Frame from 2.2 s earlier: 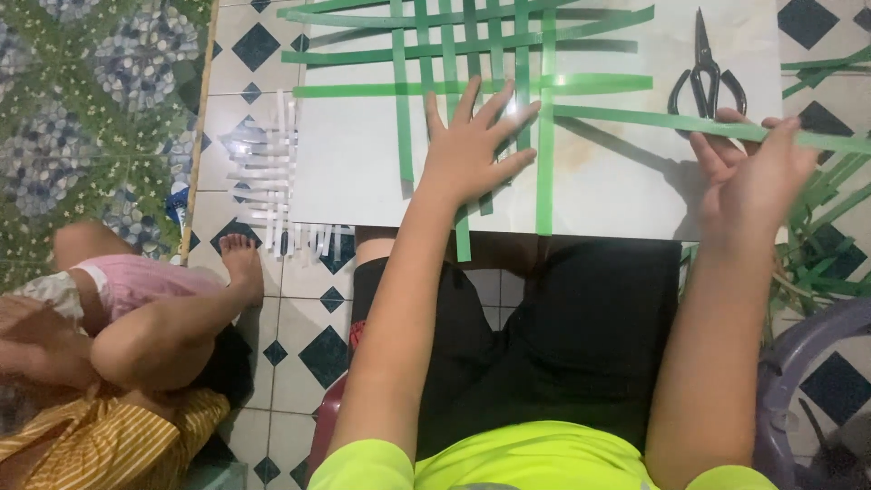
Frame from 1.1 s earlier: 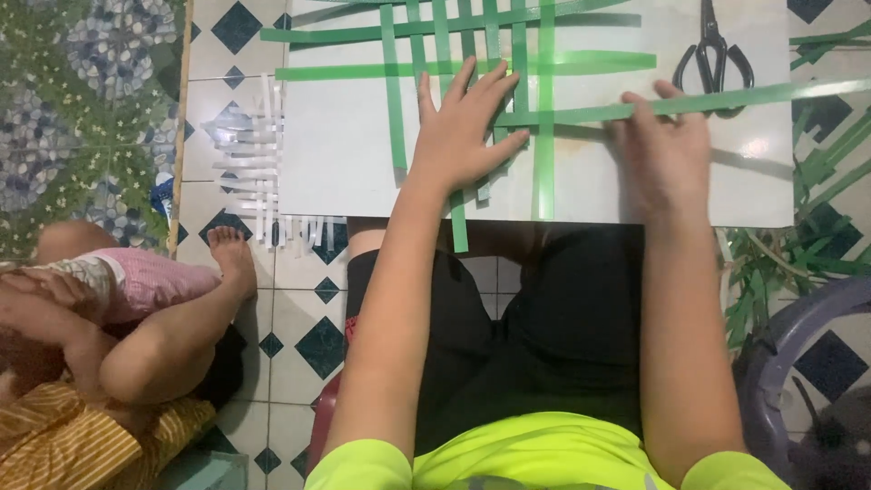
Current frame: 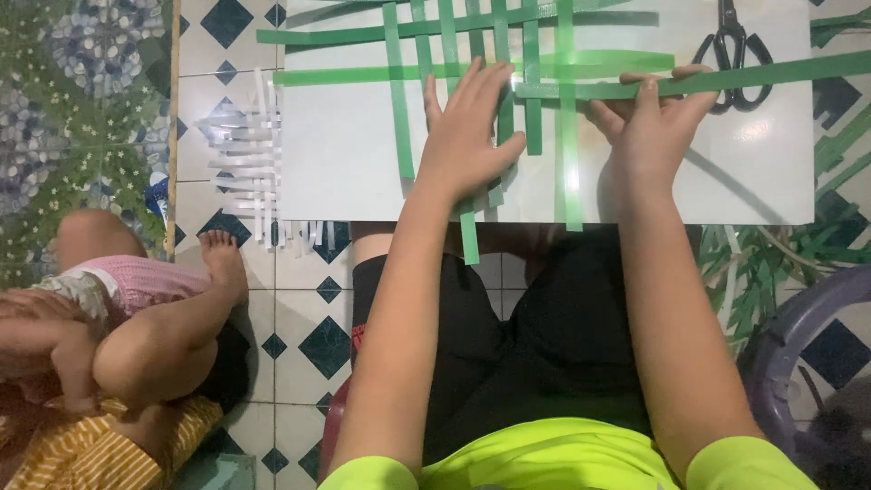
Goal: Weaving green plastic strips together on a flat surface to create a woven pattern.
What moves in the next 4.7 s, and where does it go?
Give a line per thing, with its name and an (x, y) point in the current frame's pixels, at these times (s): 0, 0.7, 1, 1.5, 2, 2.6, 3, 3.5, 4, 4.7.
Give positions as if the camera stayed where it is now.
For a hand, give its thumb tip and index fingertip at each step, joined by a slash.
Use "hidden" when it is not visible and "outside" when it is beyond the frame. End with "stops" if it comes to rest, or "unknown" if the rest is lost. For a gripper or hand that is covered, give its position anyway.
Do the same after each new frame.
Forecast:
long green plastic weaving strip: (714, 80) (715, 78) (714, 77) (714, 76) (715, 55) (698, 79) (696, 82) (697, 87) (692, 88) (678, 59)
left hand: (520, 133)/(514, 71) (546, 182)/(519, 94) (509, 178)/(505, 121) (504, 129)/(508, 110) (500, 122)/(495, 127) (520, 152)/(510, 131) (492, 136)/(499, 114) (484, 136)/(484, 129) (473, 133)/(474, 128) (481, 123)/(468, 121)
right hand: (653, 78)/(672, 71) (648, 84)/(667, 73) (648, 84)/(665, 73) (648, 85)/(665, 72) (638, 79)/(657, 64) (599, 85)/(601, 88) (602, 81)/(600, 90) (607, 82)/(586, 81) (605, 83)/(587, 86) (590, 73)/(605, 79)

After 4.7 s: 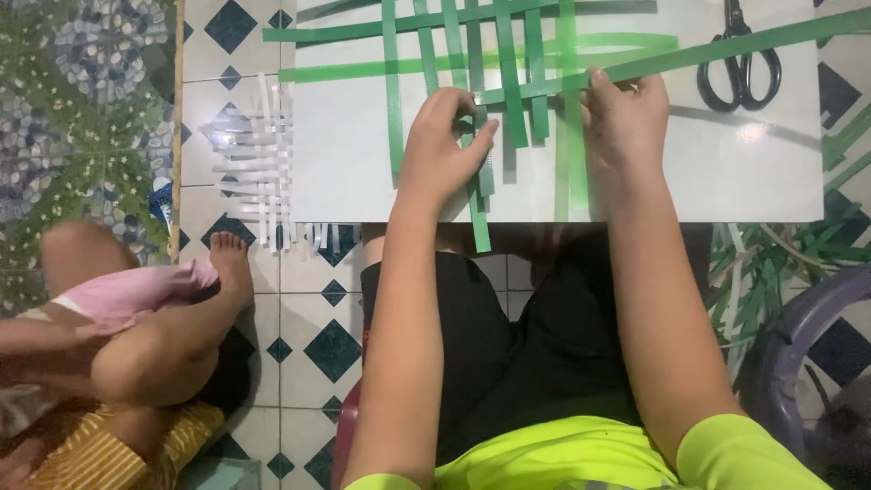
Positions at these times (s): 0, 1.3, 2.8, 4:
long green plastic weaving strip: (685, 57) (677, 58) (646, 40) (646, 38)
medium green plastic strip: (456, 57) (459, 61) (452, 58) (438, 56)
left hand: (490, 122)/(477, 120) (482, 122)/(474, 85) (475, 239)/(494, 203) (443, 179)/(442, 158)
right hand: (597, 72)/(611, 77) (605, 67)/(618, 58) (587, 53)/(604, 43) (593, 53)/(606, 44)

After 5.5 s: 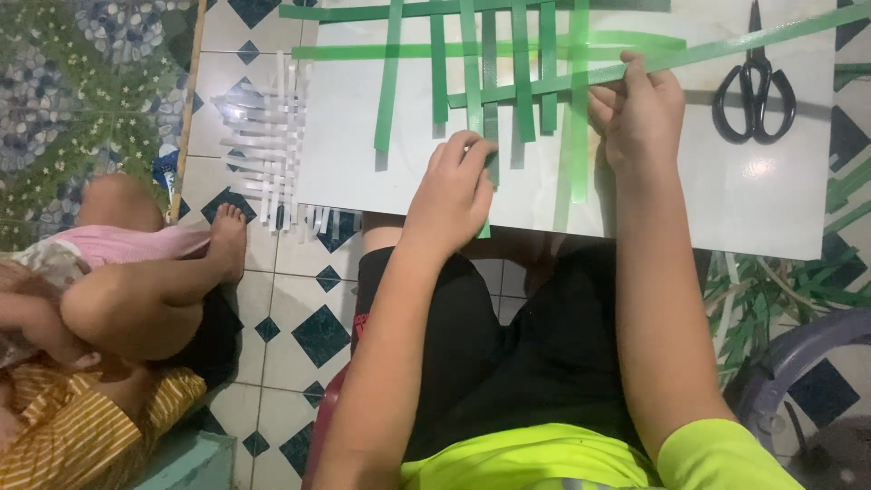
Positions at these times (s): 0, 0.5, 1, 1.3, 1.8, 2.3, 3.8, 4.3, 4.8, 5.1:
left hand: (483, 174)/(495, 151) (489, 180)/(500, 156) (500, 179)/(513, 149) (512, 175)/(512, 137) (517, 176)/(500, 145) (516, 175)/(508, 150) stops
right hand: (637, 60)/(625, 58) (634, 65)/(623, 62) (639, 66)/(621, 73) (636, 71)/(621, 71) (641, 65)/(625, 71) (613, 77)/(629, 53) stops

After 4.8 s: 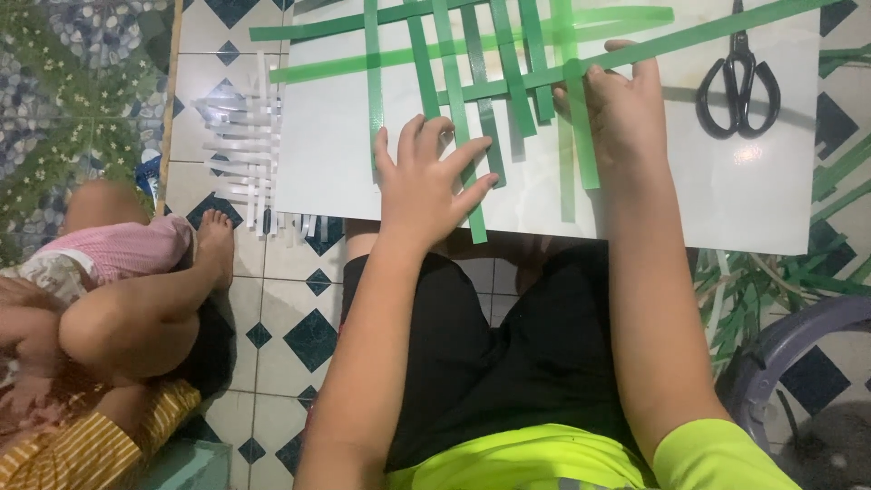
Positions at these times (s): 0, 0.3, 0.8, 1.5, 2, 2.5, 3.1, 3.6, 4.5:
left hand: (492, 175)/(485, 146) (491, 175)/(485, 147) (491, 176)/(486, 147) (491, 175)/(484, 147) (490, 176)/(485, 147) (493, 176)/(485, 146) (483, 164)/(484, 143) (482, 164)/(473, 137) (434, 151)/(451, 128)
right hand: (594, 74)/(604, 49) (594, 74)/(603, 48) (595, 74)/(603, 51) (598, 71)/(604, 50) (596, 73)/(602, 50) (595, 72)/(603, 49) (596, 71)/(605, 48) (597, 72)/(606, 51) (574, 61)/(584, 39)

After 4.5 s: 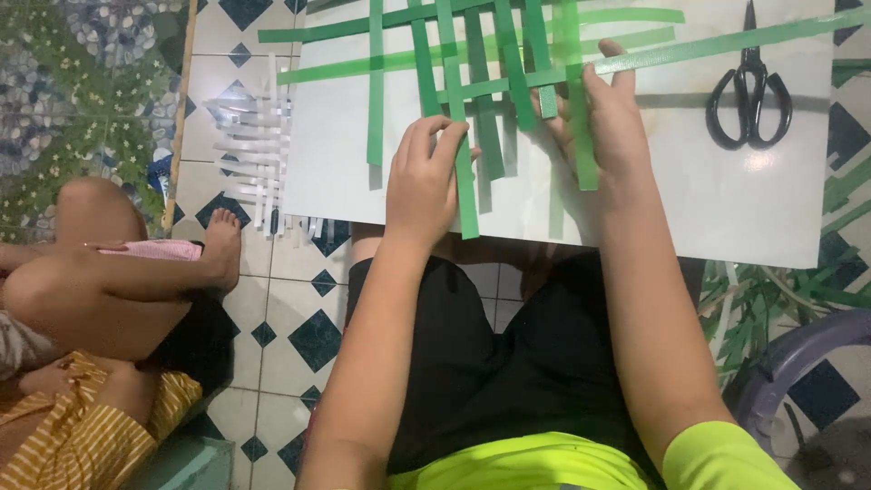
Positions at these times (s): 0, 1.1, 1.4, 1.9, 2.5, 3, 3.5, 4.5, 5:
long green plastic weaving strip: (651, 57) (647, 67) (646, 66) (639, 64) stops
left hand: (445, 152)/(462, 130) (448, 149)/(444, 125) (450, 149)/(447, 122) (444, 148)/(447, 125) (438, 150)/(440, 110) (425, 159)/(437, 113) (380, 140)/(370, 112) (397, 158)/(389, 118) (520, 135)/(523, 83)
right hand: (586, 65)/(597, 43) (586, 69)/(589, 63) (572, 72)/(583, 69) (569, 78)/(583, 70) (570, 81)/(580, 70) (570, 80)/(579, 70) (590, 69)/(568, 68) (587, 70)/(565, 58) (583, 71)/(564, 58)

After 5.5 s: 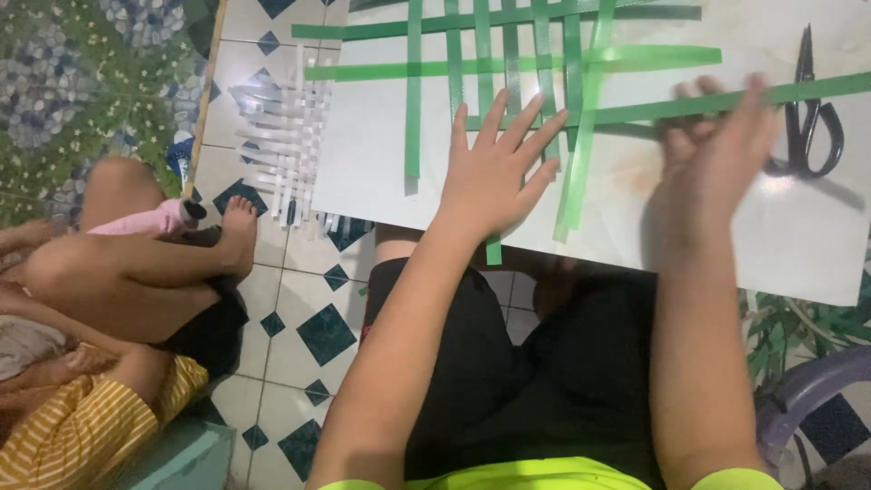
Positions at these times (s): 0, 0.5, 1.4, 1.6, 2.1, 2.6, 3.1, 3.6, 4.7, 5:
long green plastic weaving strip: (685, 106) (679, 103) (654, 106) (654, 107) (653, 109) (655, 108) (655, 109) (648, 110) (623, 112) (623, 118)
left hand: (558, 160)/(563, 113) (555, 163)/(581, 126) (552, 161)/(577, 124) (553, 162)/(577, 124) (551, 163)/(576, 127) (553, 163)/(576, 127) (524, 143)/(503, 88) (502, 153)/(478, 111) (509, 148)/(485, 123) (547, 157)/(517, 99)
right hand: (761, 87)/(738, 75) (731, 92)/(732, 88) (691, 107)/(712, 95) (687, 109)/(713, 94) (688, 111)/(717, 96) (687, 113)/(714, 99) (691, 114)/(715, 100) (686, 116)/(722, 101) (673, 101)/(666, 152) (559, 148)/(588, 138)

